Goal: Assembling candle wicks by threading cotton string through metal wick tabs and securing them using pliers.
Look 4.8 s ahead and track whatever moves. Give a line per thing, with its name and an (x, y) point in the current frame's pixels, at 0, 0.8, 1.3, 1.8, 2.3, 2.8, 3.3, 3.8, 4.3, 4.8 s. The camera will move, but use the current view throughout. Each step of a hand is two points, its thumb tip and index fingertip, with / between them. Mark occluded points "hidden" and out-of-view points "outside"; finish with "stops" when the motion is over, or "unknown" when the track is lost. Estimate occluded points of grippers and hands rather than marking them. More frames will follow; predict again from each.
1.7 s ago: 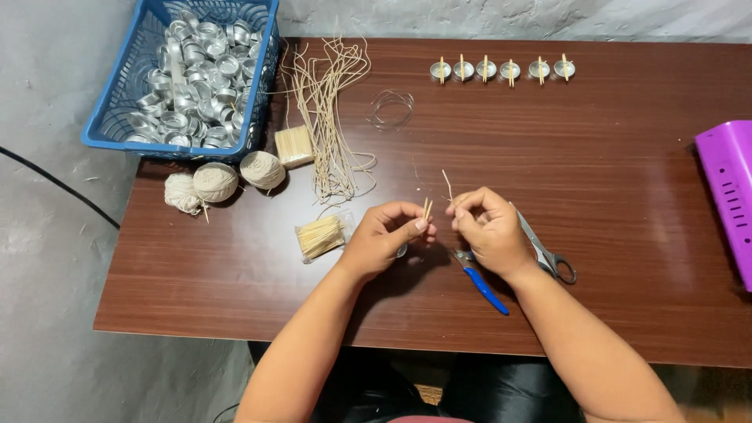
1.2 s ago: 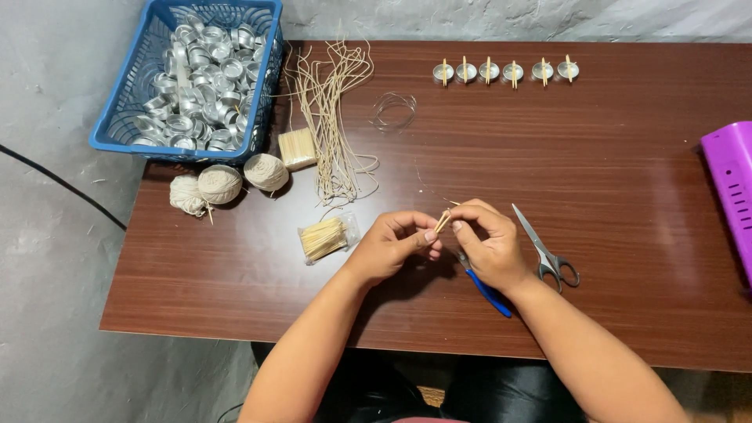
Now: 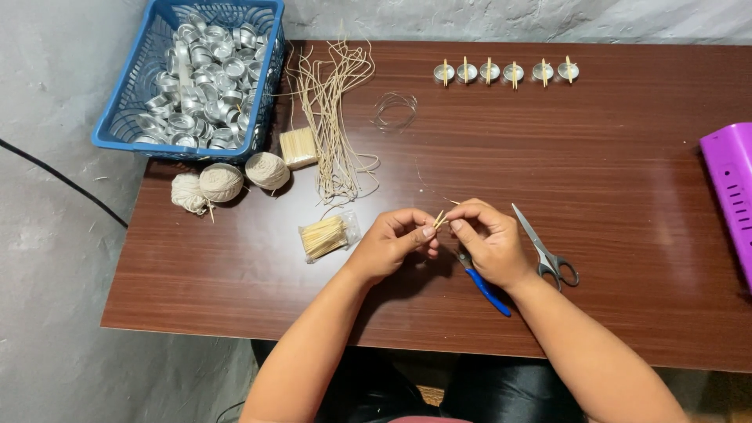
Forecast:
pair of short wooden sticks: (438, 222) (439, 225) (441, 228) (444, 229) (446, 237) (446, 234) (449, 246) (453, 252) (450, 247) (450, 243)
left hand: (433, 229)/(438, 228) (436, 230)/(437, 234) (435, 229)/(437, 234) (440, 233)/(442, 238) (439, 239)/(439, 246) (439, 239)/(441, 246) (440, 249)/(440, 258) (446, 254)/(447, 263) (449, 249)/(450, 256) (442, 246)/(442, 254)
right hand: (453, 219)/(448, 216) (442, 228)/(438, 227) (443, 229)/(438, 219) (443, 231)/(439, 223) (439, 248)/(439, 229) (444, 238)/(444, 224) (435, 265)/(439, 238) (440, 271)/(447, 238) (443, 259)/(453, 246) (442, 253)/(441, 244)

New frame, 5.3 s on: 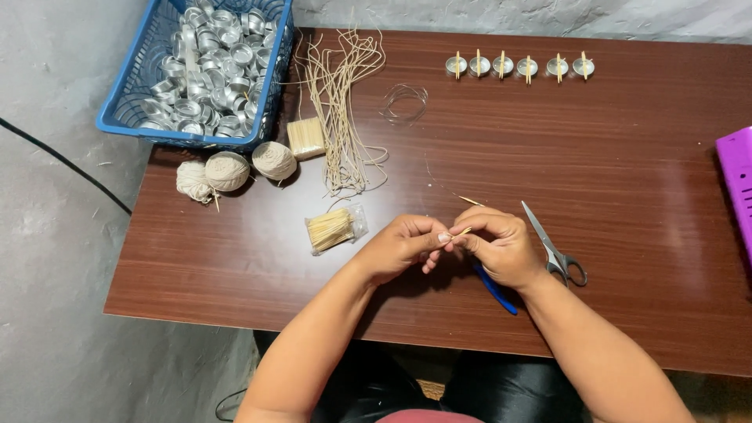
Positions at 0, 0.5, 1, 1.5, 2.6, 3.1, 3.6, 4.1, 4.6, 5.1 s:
pair of short wooden sticks: (457, 235) (456, 229) (457, 227) (459, 228) (453, 226) (454, 230) (454, 228) (421, 194) (439, 209) (441, 205)
short cotton wick string: hidden (452, 237) (455, 235) (455, 234) (474, 232) (462, 223) (450, 214) (439, 206) (452, 223) hidden
thin wire tie with a tan end: (462, 197) (462, 197) (462, 197) (462, 197) (462, 197) (462, 197) (462, 197) (459, 198) (462, 211) (450, 211)
left hand: (448, 237)/(449, 247) (450, 233)/(451, 239) (452, 233)/(454, 237) (451, 231)/(456, 236) (446, 228)/(449, 235) (446, 231)/(447, 241) (448, 230)/(449, 238) (415, 200)/(422, 206) (430, 212)/(436, 220) (434, 212)/(438, 218)
right hand: (450, 238)/(449, 235) (452, 232)/(448, 230) (455, 232)/(449, 229) (459, 227)/(451, 228) (454, 234)/(447, 219) (450, 236)/(448, 229) (451, 233)/(448, 229) (468, 201)/(470, 196) (478, 207)/(463, 208) (465, 210)/(454, 207)

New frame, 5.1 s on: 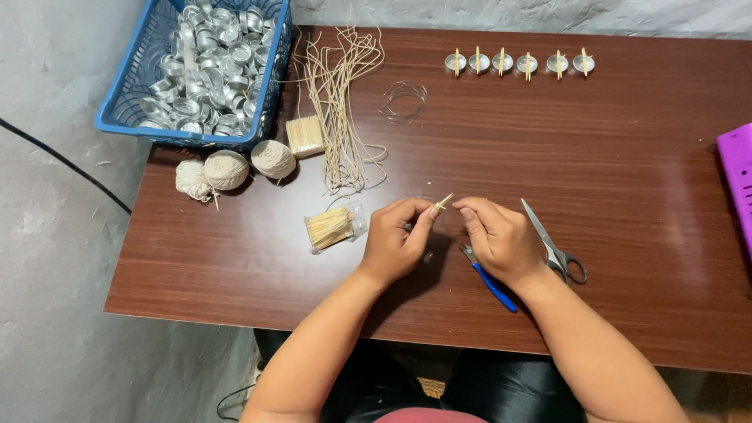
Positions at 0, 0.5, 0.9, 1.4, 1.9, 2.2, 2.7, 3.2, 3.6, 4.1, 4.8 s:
pair of short wooden sticks: (442, 202) (443, 203) (443, 204) (446, 206) (448, 208) (451, 209) (453, 214) (458, 215) stops
left hand: (435, 210)/(439, 215) (434, 208)/(440, 213) (434, 210)/(441, 218) (434, 208)/(441, 215) (435, 211)/(441, 219) (441, 215)/(448, 219) (444, 217)/(449, 220) (448, 220)/(452, 219) (450, 218)/(449, 216) (446, 218)/(447, 217) (444, 218)/(456, 215)
right hand: (466, 207)/(455, 204) (452, 217)/(450, 215) (482, 207)/(466, 207) (475, 205)/(462, 219) (467, 210)/(455, 216) (462, 212)/(454, 224) (465, 210)/(449, 216) (465, 215)/(463, 209) (466, 215)/(464, 207) (465, 217)/(462, 204) (467, 221)/(464, 205)

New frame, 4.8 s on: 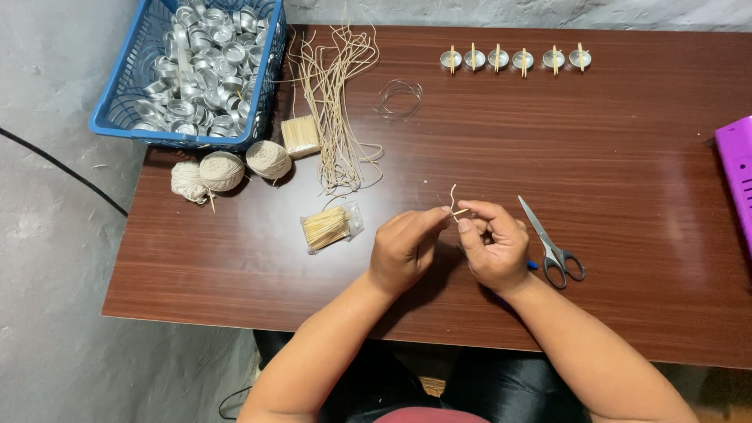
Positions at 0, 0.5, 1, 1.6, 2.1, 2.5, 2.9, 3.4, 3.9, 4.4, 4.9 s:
short cotton wick string: (452, 199) (453, 218) (443, 236) (452, 237) (451, 236) (446, 236) (448, 241) (451, 247) (451, 243) (450, 236) (447, 233)
right hand: (464, 220)/(460, 204) (459, 221)/(455, 204) (457, 218)/(452, 200) (448, 221)/(447, 224) (452, 223)/(451, 228) (441, 222)/(437, 219) (455, 216)/(454, 204) (454, 219)/(455, 221) (456, 214)/(459, 222) (460, 205)/(452, 210) (455, 217)/(451, 200)

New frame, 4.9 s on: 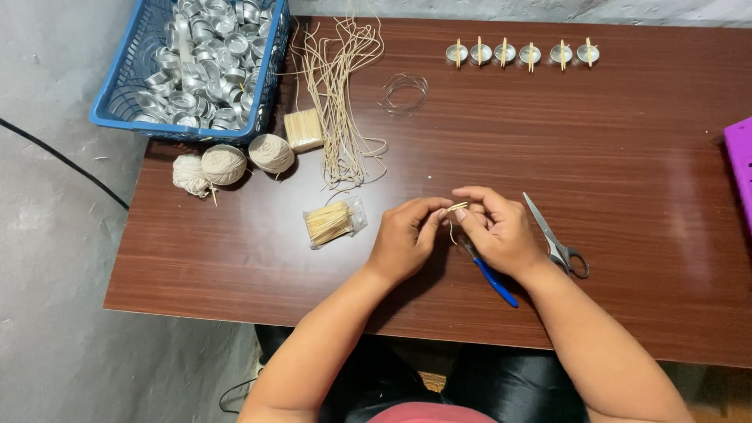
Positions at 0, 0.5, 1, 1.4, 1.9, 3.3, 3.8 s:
pair of short wooden sticks: (456, 207) (452, 212) (449, 207) (449, 203) (446, 203) (450, 215) (455, 222)
left hand: (444, 209)/(453, 205) (444, 211)/(453, 209) (439, 210)/(447, 211) (439, 207)/(444, 207) (436, 206)/(442, 208) (444, 215)/(449, 216) (449, 223)/(453, 223)
right hand: (459, 213)/(456, 196) (458, 209)/(455, 203) (460, 208)/(457, 195) (462, 210)/(460, 209) (459, 217)/(457, 218) stops

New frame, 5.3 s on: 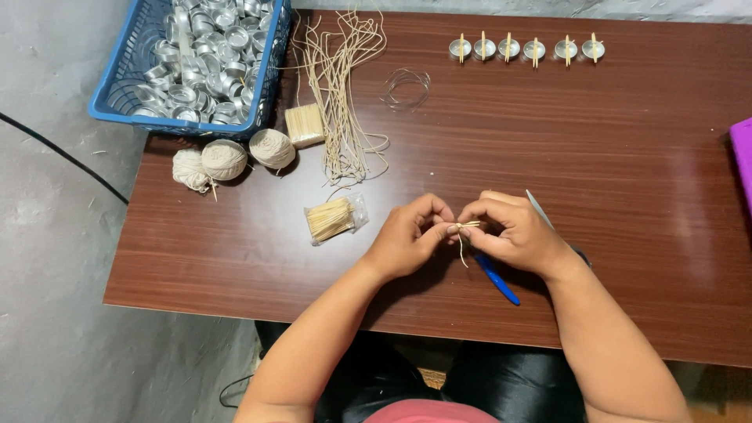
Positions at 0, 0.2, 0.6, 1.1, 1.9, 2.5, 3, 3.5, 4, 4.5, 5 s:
pair of short wooden sticks: (466, 224) (470, 226) (466, 220) (469, 220) (465, 216) (468, 222) (467, 226) (455, 222) (449, 205) (462, 237) (450, 215)
short cotton wick string: (461, 248) (464, 249) (461, 241) (463, 241) (462, 239) (462, 243) (460, 245) (455, 239) (455, 226) (454, 256) (449, 237)
left hand: (453, 226)/(453, 221) (455, 228)/(457, 224) (452, 221)/(458, 215) (457, 220)/(467, 208) (453, 219)/(461, 211) (455, 220)/(462, 221) (453, 228)/(462, 223) (448, 222)/(454, 222) (440, 207)/(446, 208) (448, 235)/(452, 241) (440, 216)/(446, 219)
right hand: (463, 231)/(460, 224) (463, 233)/(463, 227) (475, 232)/(471, 208) (488, 210)/(474, 211) (469, 226)/(469, 203) (473, 208)/(470, 212) (473, 211)/(469, 214) (464, 215)/(460, 216) (456, 214)/(454, 216) (464, 220)/(463, 223) (455, 224)/(455, 225)

